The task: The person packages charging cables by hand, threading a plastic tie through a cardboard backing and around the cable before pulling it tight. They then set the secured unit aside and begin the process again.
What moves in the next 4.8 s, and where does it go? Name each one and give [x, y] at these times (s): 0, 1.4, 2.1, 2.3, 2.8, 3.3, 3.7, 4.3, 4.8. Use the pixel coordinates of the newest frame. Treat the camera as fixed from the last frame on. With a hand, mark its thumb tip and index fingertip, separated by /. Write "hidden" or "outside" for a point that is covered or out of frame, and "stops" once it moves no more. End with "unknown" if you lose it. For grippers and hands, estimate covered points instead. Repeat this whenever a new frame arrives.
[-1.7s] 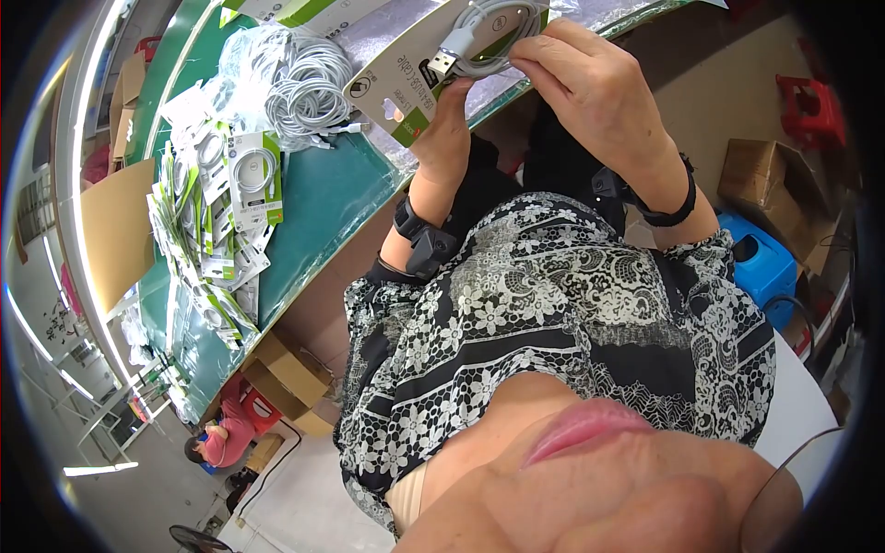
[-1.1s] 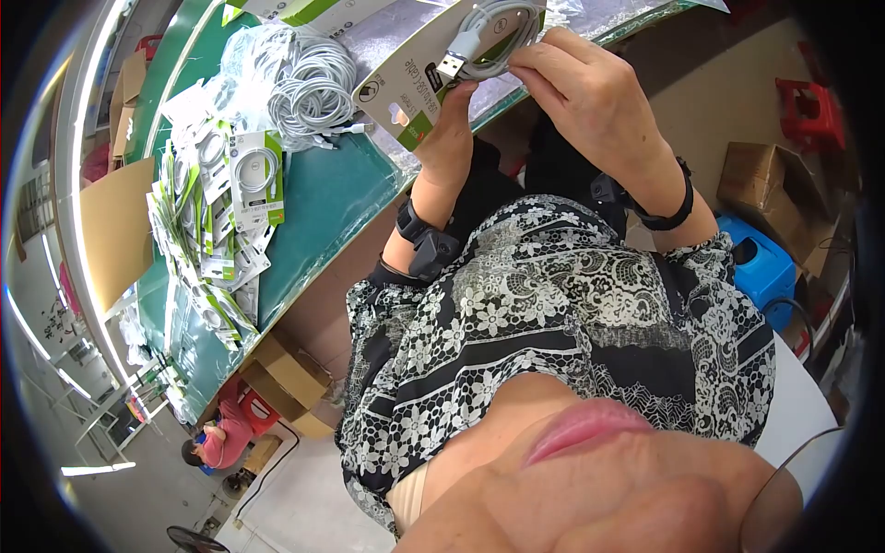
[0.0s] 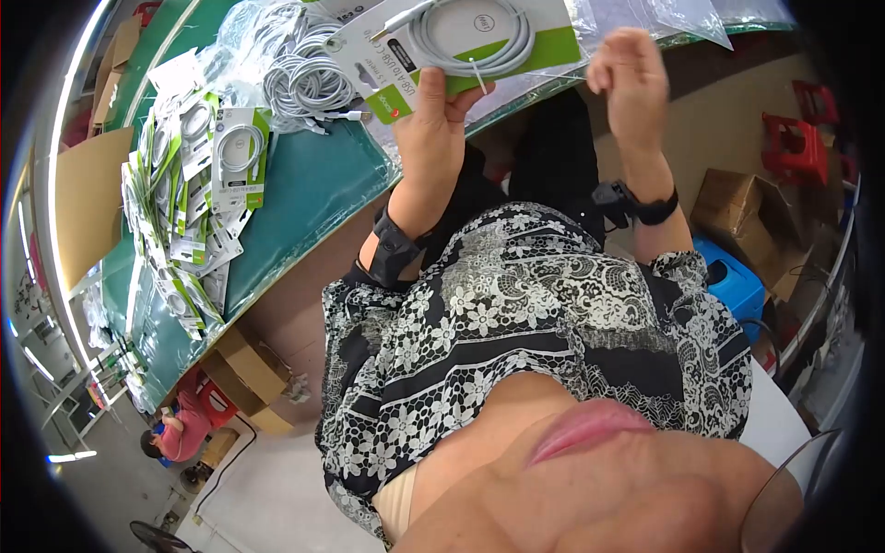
green and white cardboard backing card: [454, 50] [475, 61] [464, 64] [449, 61] [460, 55] [450, 65] [446, 65] [465, 60] [338, 51]
coiled white charging cable: [473, 35] [481, 57] [481, 60] [480, 63] [472, 55] [466, 69] [465, 70] [479, 69] [344, 49]
white plastic zip tie: [480, 76] [467, 86] [461, 83] [456, 77] [446, 64] [442, 78] hidden hidden hidden
left hand: [429, 70]/[434, 44] [438, 81]/[466, 68] [440, 79]/[458, 77] [440, 74]/[443, 72] [457, 91]/[456, 79] [470, 98]/[459, 74] [472, 84]/[458, 63] [476, 86]/[460, 57] [355, 64]/[349, 46]
right hand: [576, 66]/[574, 48] [491, 80]/[480, 56] [529, 61]/[524, 36] [530, 27]/[543, 10] [482, 43]/[501, 31] [496, 63]/[484, 32] [496, 67]/[494, 23] [508, 67]/[505, 22] [572, 7]/outside

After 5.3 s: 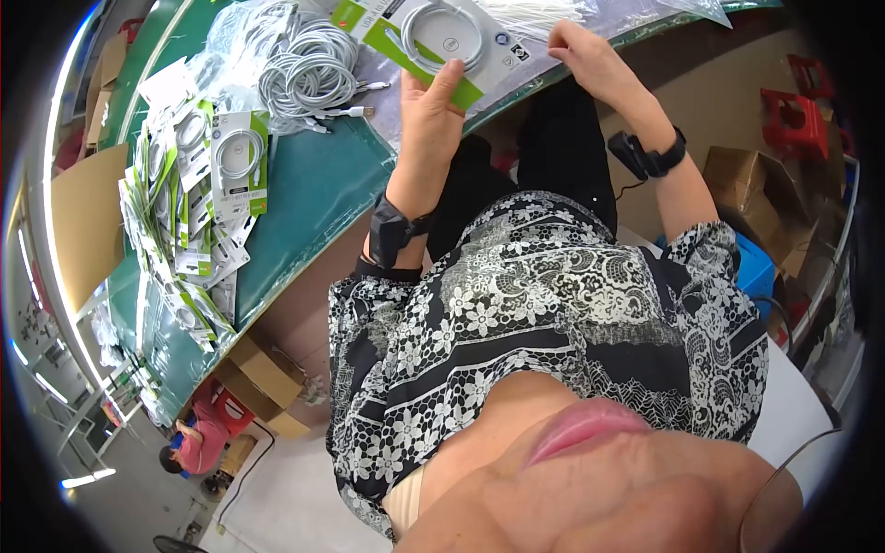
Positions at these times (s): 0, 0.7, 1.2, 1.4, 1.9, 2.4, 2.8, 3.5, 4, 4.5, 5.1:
green and white cardboard backing card: [431, 39] [471, 9] [465, 12] [463, 13] [495, 14] [488, 12] [500, 9] [662, 127] [675, 148] [672, 163] [677, 158]
coiled white charging cable: [442, 37] hidden hidden hidden [488, 6] [498, 9] [533, 16] hidden hidden hidden hidden
white plastic zip tie: [415, 48] hidden hidden hidden hidden [467, 23] [516, 14] [644, 15] [672, 36] [660, 39] [664, 38]
white plastic zip tie: hidden [551, 67] [529, 36] [522, 35] [558, 33] [537, 67] [541, 56] [508, 102] [501, 124] [478, 128] [489, 109]
left hand: [446, 58]/[439, 35] [449, 21]/[486, 25] unknown
right hand: [552, 46]/[545, 32] [550, 58]/[542, 54] [560, 44]/[561, 34] [556, 44]/[558, 34] [546, 30]/[542, 13] [573, 56]/[563, 44] [554, 65]/[557, 53] [632, 160]/[637, 131] [643, 177]/[647, 142] [632, 184]/[633, 155] [626, 107]/[596, 88]

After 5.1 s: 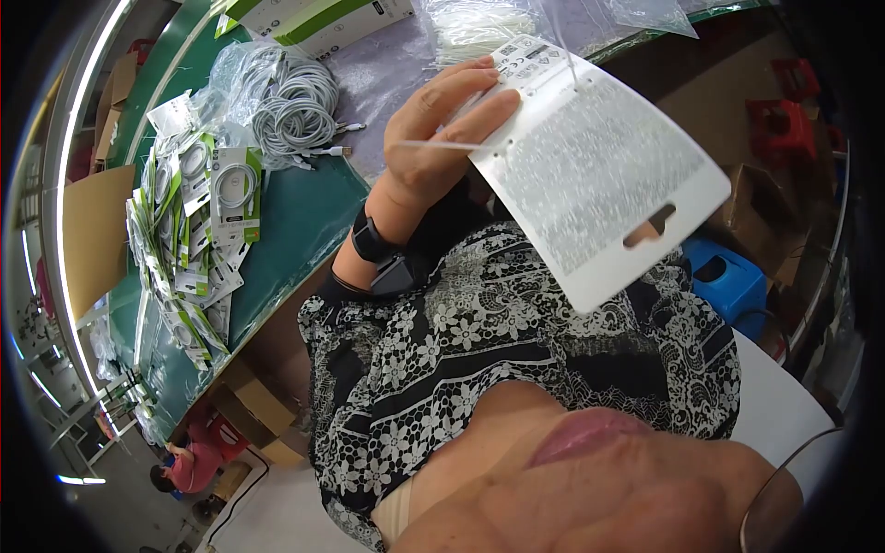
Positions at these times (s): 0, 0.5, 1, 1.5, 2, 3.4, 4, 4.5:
green and white cardboard backing card: [592, 166] [444, 39] [434, 42] [517, 63] [449, 67] [457, 76] [425, 56] [369, 69]
coiled white charging cable: hidden [462, 38] [465, 40] [457, 51] [448, 64] [455, 73] [428, 48] [362, 80]
white plastic zip tie: [567, 55] hidden hidden hidden [407, 74] hidden hidden [334, 83]
white plastic zip tie: [445, 145] [501, 79] [472, 72] [431, 91] [466, 116] [464, 107] hidden hidden
left hand: [505, 118]/[513, 95] [463, 74]/[452, 57] [458, 83]/[441, 69] [465, 94]/[455, 78] [436, 101]/[433, 72] [452, 87]/[464, 81] [397, 89]/[397, 72] [356, 102]/[351, 79]
right hand: [573, 130]/[544, 116] [519, 76]/[523, 58] [500, 74]/[493, 63] [485, 81]/[477, 70] [489, 81]/[473, 51] [486, 83]/[477, 62] [457, 41]/[448, 42] [392, 63]/[381, 61]

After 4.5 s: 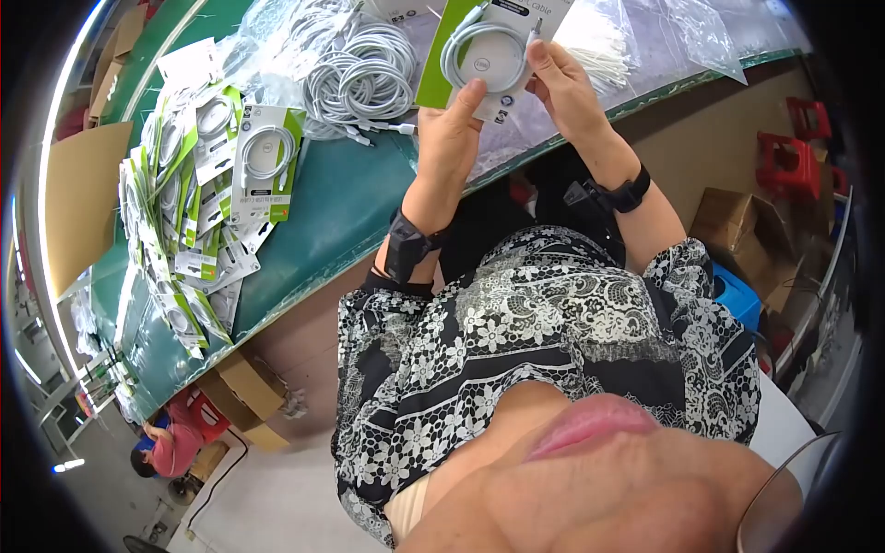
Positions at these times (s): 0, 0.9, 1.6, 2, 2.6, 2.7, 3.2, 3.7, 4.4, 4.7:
green and white cardboard backing card: [495, 48] [489, 45] [495, 48] [520, 51] [567, 52] [569, 58] [546, 60] [548, 85] [542, 94] [541, 108]
coiled white charging cable: [484, 58] [483, 59] [493, 68] [510, 66] [557, 61] [558, 64] [534, 70] [543, 94] [536, 106] [538, 120]
left hand: [479, 82]/[465, 52] [481, 85]/[467, 55] [492, 95]/[491, 71] [504, 89]/[504, 78] [555, 95]/[548, 79] [562, 101]/[549, 82] [546, 105]/[529, 78] [544, 126]/[535, 95] [540, 135]/[532, 115] [538, 154]/[524, 127]
right hand: [532, 52]/[503, 43] [517, 58]/[515, 49] [525, 74]/[525, 57] [539, 78]/[544, 68] [595, 87]/[577, 74] [614, 71]/[591, 61] [596, 69]/[575, 63] [584, 58]/[592, 43] [535, 93]/[531, 80] [522, 96]/[522, 94]

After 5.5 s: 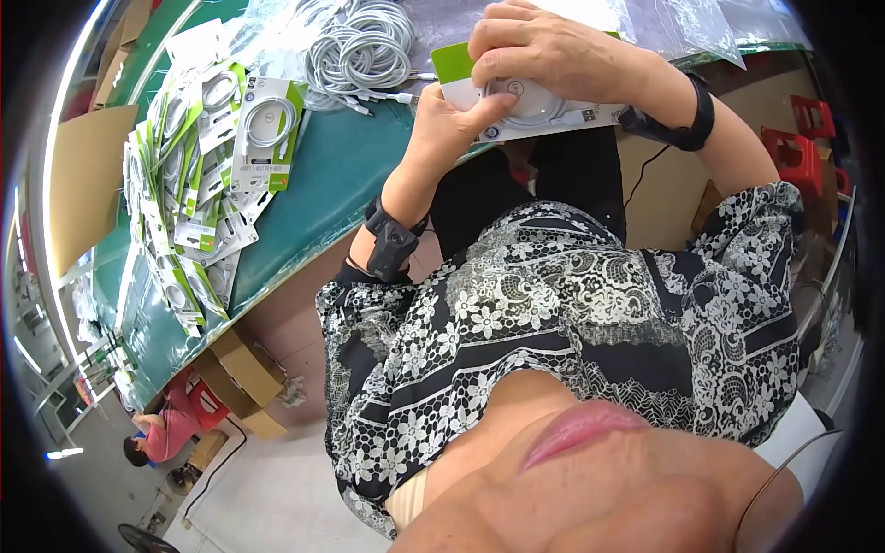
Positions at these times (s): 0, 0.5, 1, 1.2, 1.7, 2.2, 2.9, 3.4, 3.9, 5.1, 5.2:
green and white cardboard backing card: [532, 86] [515, 72] [496, 30] [503, 32] [348, 37] hidden hidden hidden hidden hidden hidden
coiled white charging cable: [526, 94] [505, 76] [488, 36] [495, 42] [346, 41] hidden hidden hidden hidden hidden hidden
coiled white charging cable: hidden hidden hidden hidden hidden hidden [391, 37] outside [522, 7] outside outside
left hand: [511, 95]/[502, 83] [486, 78]/[488, 79] [470, 50]/[469, 34] [481, 61]/[485, 44] [365, 87]/[363, 67] [182, 109]/[174, 106] [403, 44]/[408, 25] [500, 27]/[506, 23] outside [501, 23]/[505, 11] [508, 27]/[512, 19]
right hand: [519, 84]/[492, 77] outside [548, 48]/[526, 50] [548, 39]/[525, 41] [515, 54]/[504, 53] [536, 58]/[522, 56] [506, 31]/[495, 13] [525, 11]/outside [551, 31]/outside outside outside/[562, 1]

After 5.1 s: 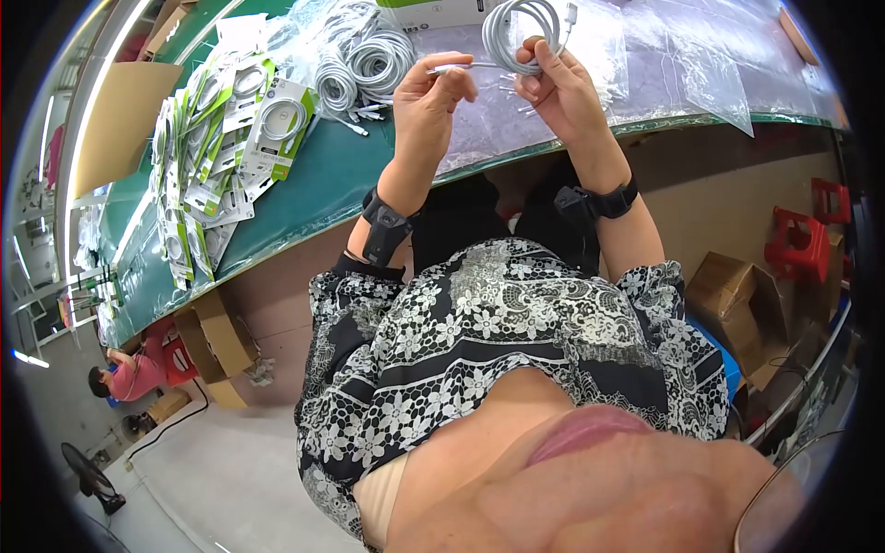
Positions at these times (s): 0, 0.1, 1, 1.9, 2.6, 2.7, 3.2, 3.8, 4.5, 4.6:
coiled white charging cable: [521, 36] [523, 39] [514, 58] [492, 74] [497, 78] [498, 78] [501, 81] [523, 99] stops
left hand: [453, 68]/[463, 57] [457, 72]/[466, 64] [463, 63]/[484, 63] [452, 76]/[481, 77] [457, 78]/[489, 85] [458, 79]/[491, 86] [450, 89]/[492, 94] [491, 91]/[517, 102] [504, 85]/[513, 107] [509, 90]/[516, 111]
right hand: [552, 45]/[528, 45] [549, 46]/[524, 48] [522, 69]/[509, 62] [531, 89]/[506, 78] [532, 81]/[537, 68] [531, 82]/[535, 75] [554, 76]/[542, 86] [532, 89]/[527, 61] [546, 79]/[538, 54] [546, 85]/[537, 64]

